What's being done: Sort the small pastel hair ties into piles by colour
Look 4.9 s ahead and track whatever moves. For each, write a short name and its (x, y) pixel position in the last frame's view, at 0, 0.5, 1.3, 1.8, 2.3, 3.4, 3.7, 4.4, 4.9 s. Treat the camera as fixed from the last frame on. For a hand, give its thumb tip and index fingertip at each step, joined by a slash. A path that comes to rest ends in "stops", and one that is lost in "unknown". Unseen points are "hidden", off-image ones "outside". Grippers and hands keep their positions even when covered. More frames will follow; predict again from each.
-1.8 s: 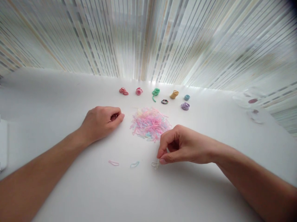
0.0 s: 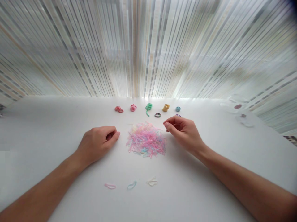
right hand: (164, 124)/(164, 127) (161, 134)/(157, 133) (160, 136)/(157, 136) (163, 139)/(156, 139) (166, 135)/(161, 140) (163, 139)/(157, 139) (165, 136)/(159, 137) (166, 130)/(163, 139) (165, 131)/(159, 136)

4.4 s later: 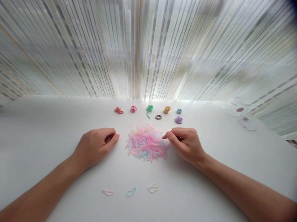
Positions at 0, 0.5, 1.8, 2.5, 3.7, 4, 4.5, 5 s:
small pale yellow hair tie: hidden hidden hidden hidden (131, 122) (139, 130) (159, 166) (153, 188)
right hand: (168, 133)/(164, 143) (167, 134)/(160, 139) (166, 135)/(162, 140) (143, 124)/(141, 125) (136, 119)/(136, 122) (143, 127)/(143, 130) (164, 163)/(164, 166) (161, 188)/(157, 190)

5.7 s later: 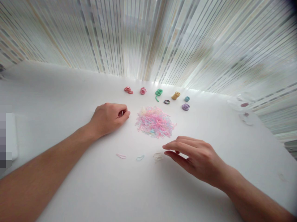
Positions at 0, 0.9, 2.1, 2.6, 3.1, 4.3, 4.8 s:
right hand: (169, 152)/(165, 153) (163, 157)/(158, 158) (185, 123)/(182, 131) (181, 126)/(181, 134) (161, 135)/(158, 138) (156, 133)/(154, 136) (159, 135)/(156, 138)

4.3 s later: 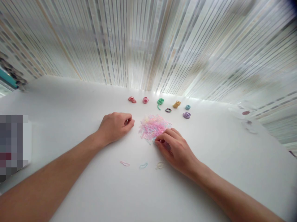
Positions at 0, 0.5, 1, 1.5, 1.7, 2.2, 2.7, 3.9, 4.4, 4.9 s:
small pale yellow hair tie: (155, 142) (158, 145) (166, 149) (164, 156) (163, 160) stops
right hand: (158, 141)/(157, 144) (162, 143)/(159, 146) (171, 147)/(168, 149) (170, 152)/(166, 156) (170, 155)/(165, 160) (168, 160)/(163, 165) (172, 158)/(164, 160) (199, 122)/(192, 125) (179, 135)/(174, 130) (178, 140)/(170, 138)

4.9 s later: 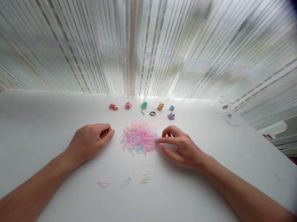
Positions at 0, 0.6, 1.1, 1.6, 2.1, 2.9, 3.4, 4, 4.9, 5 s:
right hand: (163, 146)/(155, 144) (163, 147)/(154, 144) (161, 151)/(153, 143) (161, 150)/(153, 148) (162, 148)/(155, 147) (157, 142)/(154, 143) (156, 142)/(154, 143) (158, 142)/(156, 145) (164, 140)/(160, 143) (163, 142)/(159, 144)

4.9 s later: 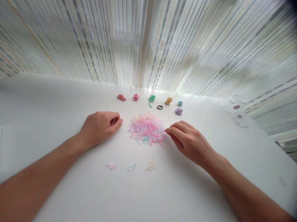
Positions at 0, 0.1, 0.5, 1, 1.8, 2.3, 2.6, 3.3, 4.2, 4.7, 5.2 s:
small pale yellow hair tie: (164, 131) (164, 132) (172, 122) (170, 122) (170, 123) (168, 125) (158, 148) (149, 167) (146, 162) stops
right hand: (170, 133)/(165, 136) (170, 135)/(165, 136) (178, 123)/(174, 121) (174, 122)/(171, 123) (177, 125)/(173, 123) (174, 126)/(170, 126) (162, 146)/(159, 147) (155, 168)/(152, 171) (169, 135)/(169, 142) (179, 120)/(177, 121) (173, 126)/(169, 123)

